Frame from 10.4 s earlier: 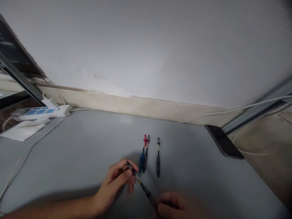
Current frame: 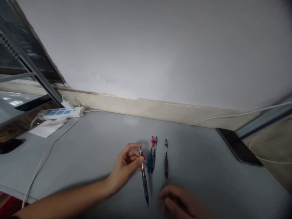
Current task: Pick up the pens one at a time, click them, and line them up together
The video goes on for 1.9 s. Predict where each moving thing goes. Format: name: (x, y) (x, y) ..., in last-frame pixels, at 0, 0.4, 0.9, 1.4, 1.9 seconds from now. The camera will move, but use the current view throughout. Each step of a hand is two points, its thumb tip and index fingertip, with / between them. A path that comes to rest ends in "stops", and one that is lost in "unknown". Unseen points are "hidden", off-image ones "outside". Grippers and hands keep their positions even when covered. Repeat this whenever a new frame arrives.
black retractable pen: (144, 176) (144, 175) (147, 157) (148, 155) (148, 155)
black retractable pen: (166, 159) (166, 159) (166, 159) (166, 159) (175, 172)
left hand: (146, 156)/(141, 148) (145, 155)/(141, 147) (151, 143)/(147, 133) (150, 150)/(146, 140) (142, 160)/(140, 155)

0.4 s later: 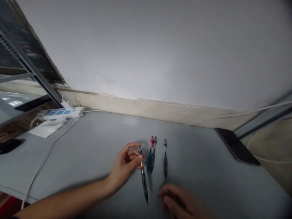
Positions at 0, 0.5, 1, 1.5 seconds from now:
black retractable pen: (143, 175) (146, 157) (147, 155) (147, 155)
black retractable pen: (166, 158) (166, 158) (166, 158) (174, 172)
left hand: (145, 155)/(140, 147) (151, 143)/(146, 133) (149, 150)/(146, 140) (142, 160)/(140, 154)
right hand: (161, 195)/(157, 199) (160, 193)/(158, 195) (176, 175)/(160, 169) (178, 174)/(173, 176)

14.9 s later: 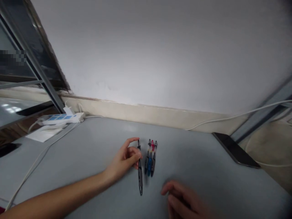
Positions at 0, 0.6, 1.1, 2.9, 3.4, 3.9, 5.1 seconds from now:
black retractable pen: (148, 156) (148, 156) (153, 160) (162, 175) stops
black retractable pen: (140, 167) (144, 158) (150, 162) (159, 174) stops
blue and pink pen: (151, 158) (151, 158) (156, 162) (167, 177) stops
black retractable pen: (154, 158) (154, 158) (160, 161) (172, 179) stops
left hand: (144, 152)/(140, 140) (143, 165)/(148, 153) (154, 185)/(153, 174) outside outside (152, 214)/outside (146, 203)/(156, 195)
right hand: (164, 192)/(162, 197) (165, 177)/(159, 169) (160, 184)/(152, 173) unknown

